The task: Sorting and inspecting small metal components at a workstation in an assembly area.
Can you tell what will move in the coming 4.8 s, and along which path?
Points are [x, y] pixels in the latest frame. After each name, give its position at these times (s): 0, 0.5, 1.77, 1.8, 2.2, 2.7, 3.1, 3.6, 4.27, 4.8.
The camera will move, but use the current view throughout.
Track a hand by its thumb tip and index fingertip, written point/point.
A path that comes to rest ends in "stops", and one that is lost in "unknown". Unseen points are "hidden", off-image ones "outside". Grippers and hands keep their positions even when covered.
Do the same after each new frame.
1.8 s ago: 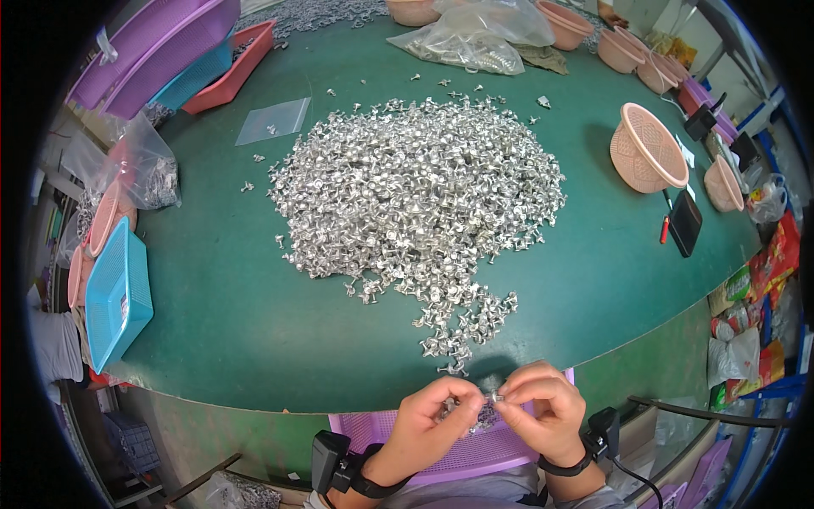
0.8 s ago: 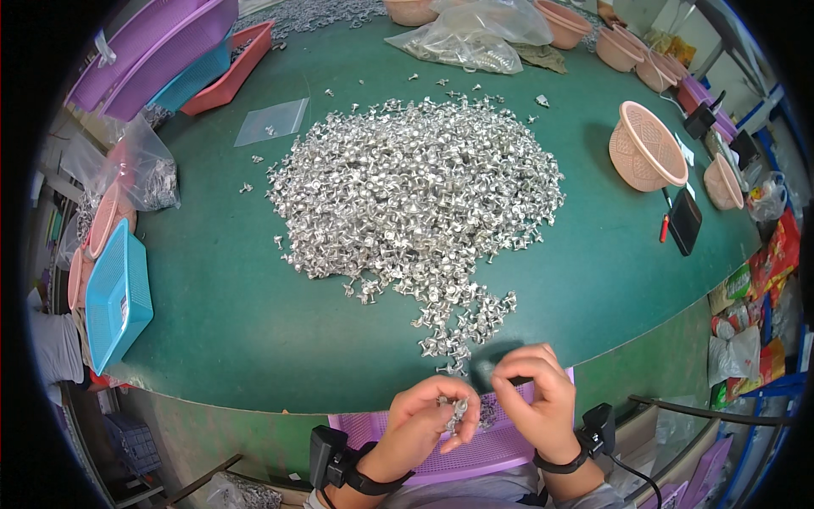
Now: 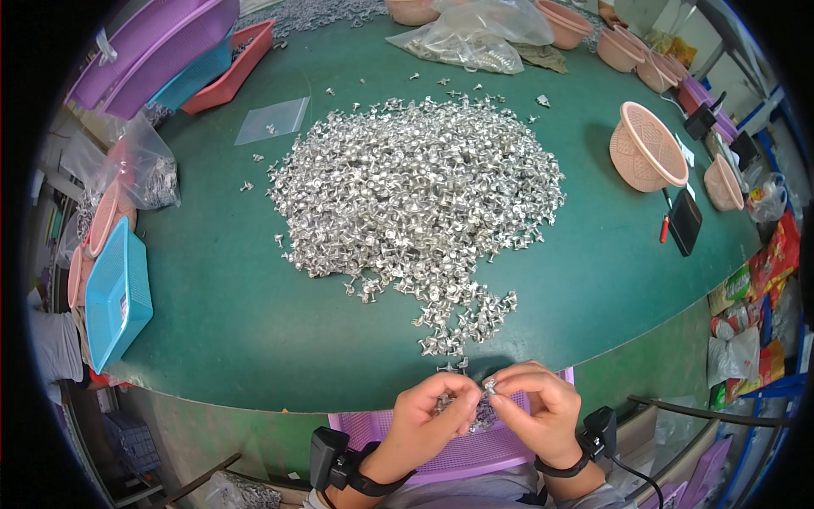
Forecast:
handful of small silver metal parts: [444, 403] [442, 405] [459, 418] [458, 417] [440, 416] [442, 404] [440, 407] [441, 408] [437, 422] [431, 400]
small silver metal part: [490, 386] [489, 392] [472, 418] [472, 418] hidden hidden hidden hidden hidden hidden
small silver metal part: [463, 365] [463, 365] [463, 365] [463, 365] [469, 366] [487, 397] [488, 399] [487, 405] hidden hidden
left hand: [472, 394]/[478, 391] [470, 395]/[474, 395] [462, 387]/[471, 402] [460, 386]/[470, 400] [440, 378]/[445, 396] [471, 394]/[476, 386] [474, 399]/[476, 392] [472, 400]/[482, 393] [437, 378]/[448, 404] [458, 385]/[457, 371]
right hand: [491, 399]/[501, 386] [491, 410]/[500, 388] [487, 417]/[489, 408] [485, 418]/[489, 410] [473, 375]/[479, 360] [487, 407]/[494, 390] [499, 408]/[490, 389] [494, 416]/[498, 393] [483, 382]/[489, 367] [485, 385]/[494, 369]

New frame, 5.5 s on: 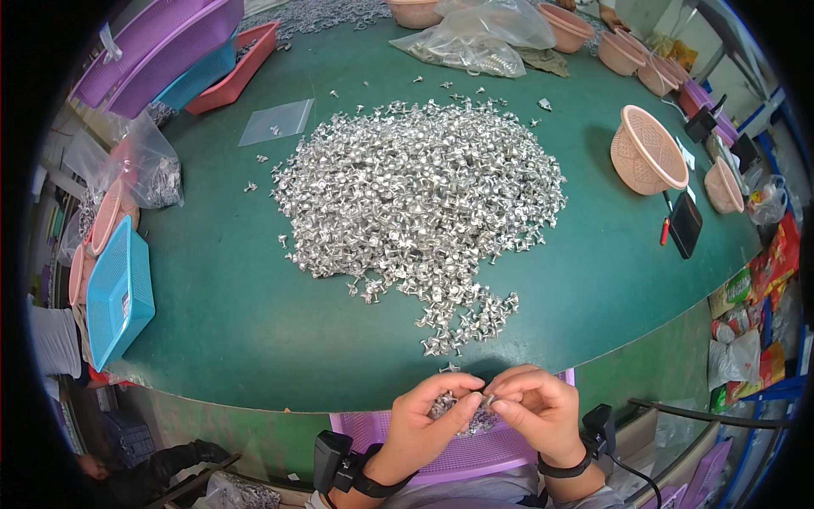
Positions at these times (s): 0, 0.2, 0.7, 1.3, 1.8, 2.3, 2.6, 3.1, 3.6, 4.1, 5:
handful of small silver metal parts: [443, 405] [443, 406] [444, 417] [460, 432] [471, 441] hidden hidden hidden hidden hidden hidden
small silver metal part: hidden hidden hidden [504, 376] [504, 365] [524, 328] [527, 324] [538, 315] [543, 320] [535, 319] [469, 334]
left hand: [475, 397]/[476, 385] [477, 400]/[477, 390] [434, 388]/[442, 406] [463, 379]/[469, 394] [496, 443]/[498, 432] [455, 366]/[457, 328] [512, 403]/[545, 364] unknown
right hand: [497, 409]/[498, 388] [501, 404]/[499, 386] [485, 400]/[487, 389] [507, 380]/[511, 370] [504, 372]/[514, 357] [523, 334]/[533, 325] [526, 331]/[536, 323] [539, 317]/[546, 312] [544, 321]/[550, 316] [536, 322]/[544, 314] [473, 346]/[475, 332]

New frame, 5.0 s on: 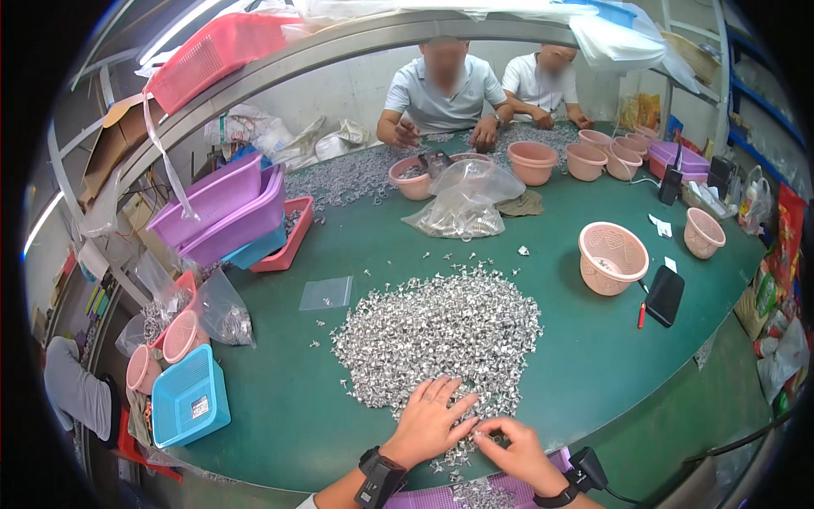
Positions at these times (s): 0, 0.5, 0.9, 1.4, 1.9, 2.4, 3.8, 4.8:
small silver metal part: [476, 431] [510, 434] [510, 436] hidden hidden hidden [480, 495] hidden
left hand: [471, 421]/[474, 396] [477, 453]/[478, 416] [479, 440]/[483, 416] [474, 439]/[477, 417] [481, 435]/[484, 413] [481, 435]/[483, 413] [480, 504]/[478, 494] [422, 441]/[428, 449]
right hand: [479, 438]/[480, 429] [510, 437]/[513, 427] [508, 438]/[511, 428] [433, 485]/[412, 474] outside outside [488, 501]/[482, 490] outside

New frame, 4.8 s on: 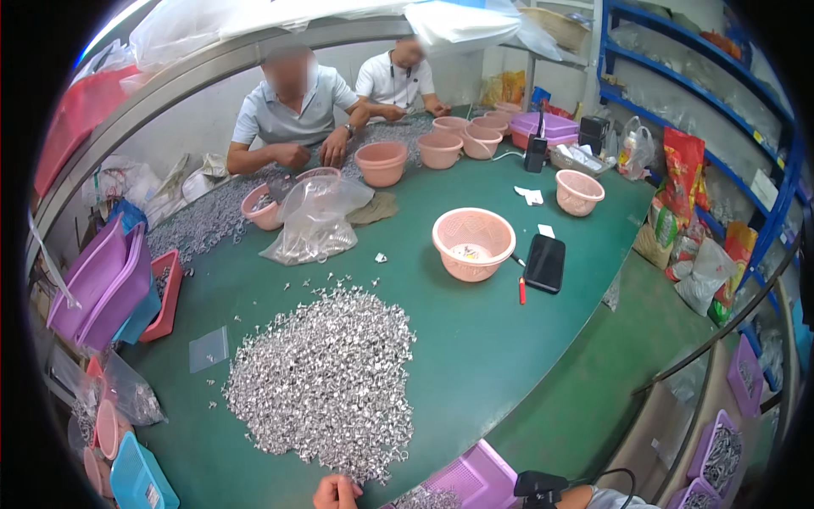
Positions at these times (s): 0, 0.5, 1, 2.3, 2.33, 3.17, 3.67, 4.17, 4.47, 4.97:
purple plastic mesh basket: [452, 489] [452, 489] [452, 489] [452, 489] [452, 489] hidden [198, 504] hidden hidden hidden
small silver metal part: hidden hidden [416, 498] [430, 427] [430, 427] [430, 427] hidden hidden hidden hidden
left hand: [338, 476]/[348, 482] [338, 483]/[343, 484] [408, 504]/[401, 500] outside outside unknown
right hand: outside outside [412, 505]/[400, 492] [497, 434]/[496, 421] [504, 437]/[505, 423] outside [423, 440]/[420, 433] [438, 419]/[445, 419] [487, 424]/[499, 430] [674, 316]/[671, 325]

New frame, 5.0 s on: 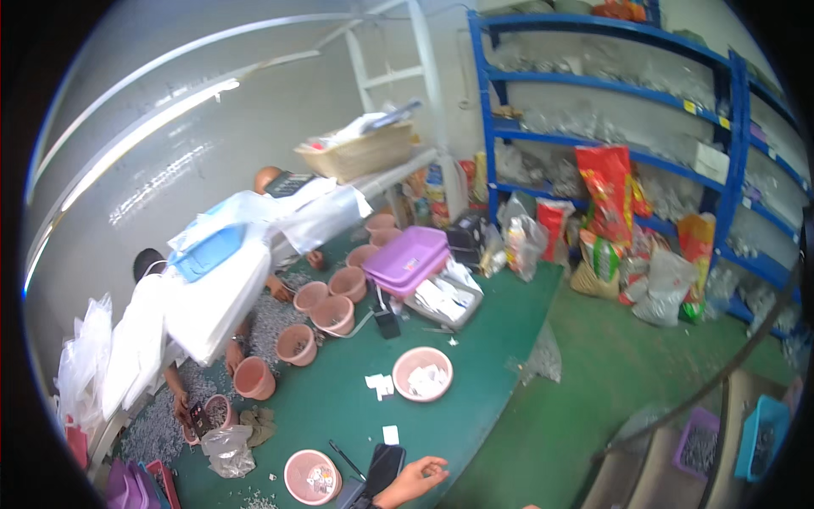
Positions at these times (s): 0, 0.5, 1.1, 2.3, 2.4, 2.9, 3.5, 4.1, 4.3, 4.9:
black walkie-talkie: [387, 321] [385, 317] [418, 289] [480, 280] [483, 310] [376, 400] [407, 419] [416, 423] [415, 413] [410, 365]
white charger with cable: [360, 324] [360, 324] [371, 303] [428, 274] [446, 237] [430, 292] [377, 280] [361, 351] [350, 360] [366, 303]
left hand: [447, 473]/[444, 463] [401, 323]/[373, 321] [430, 306]/[410, 292] [510, 306]/[468, 290] [509, 336]/[472, 323] [394, 404]/[365, 418] [428, 420]/[402, 433] [439, 429]/[418, 438] [444, 435]/[419, 444] [400, 392]/[357, 398]
right hand: outside [524, 415]/[525, 418] [442, 296]/[449, 291] [481, 262]/[494, 262] [523, 186]/[531, 196] [477, 241]/[476, 250] [391, 184]/[389, 186] [341, 351]/[345, 343] [347, 371]/[341, 353] [378, 308]/[360, 302]

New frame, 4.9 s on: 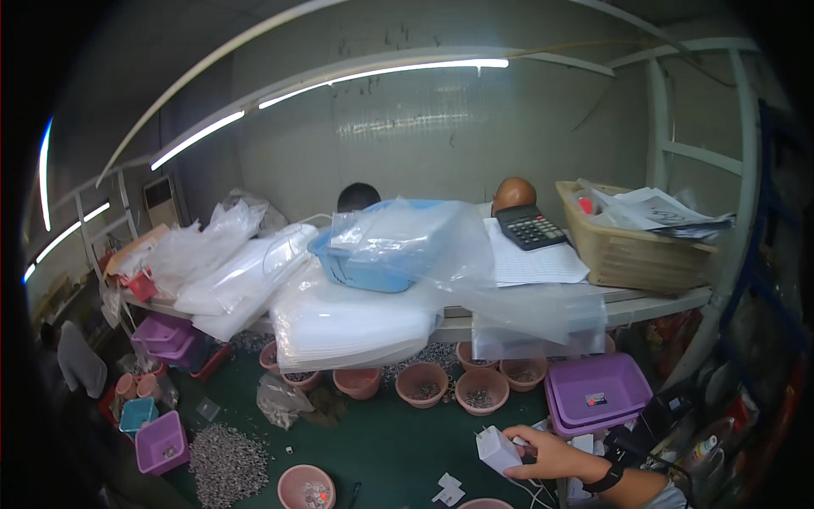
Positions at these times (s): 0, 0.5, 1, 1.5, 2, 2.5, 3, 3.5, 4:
white charger with cable: [501, 454] [664, 437] [599, 497] [670, 298] [379, 224] [435, 207] [435, 207] [435, 207] hidden
left hand: outside [507, 483]/[513, 489] outside outside outside outside outside outside outside
right hand: [503, 476]/[499, 440] [691, 429]/[668, 414] [634, 481]/[586, 486] [701, 291]/[663, 286] [410, 237]/[398, 217] [543, 432]/[525, 429] outside outside outside

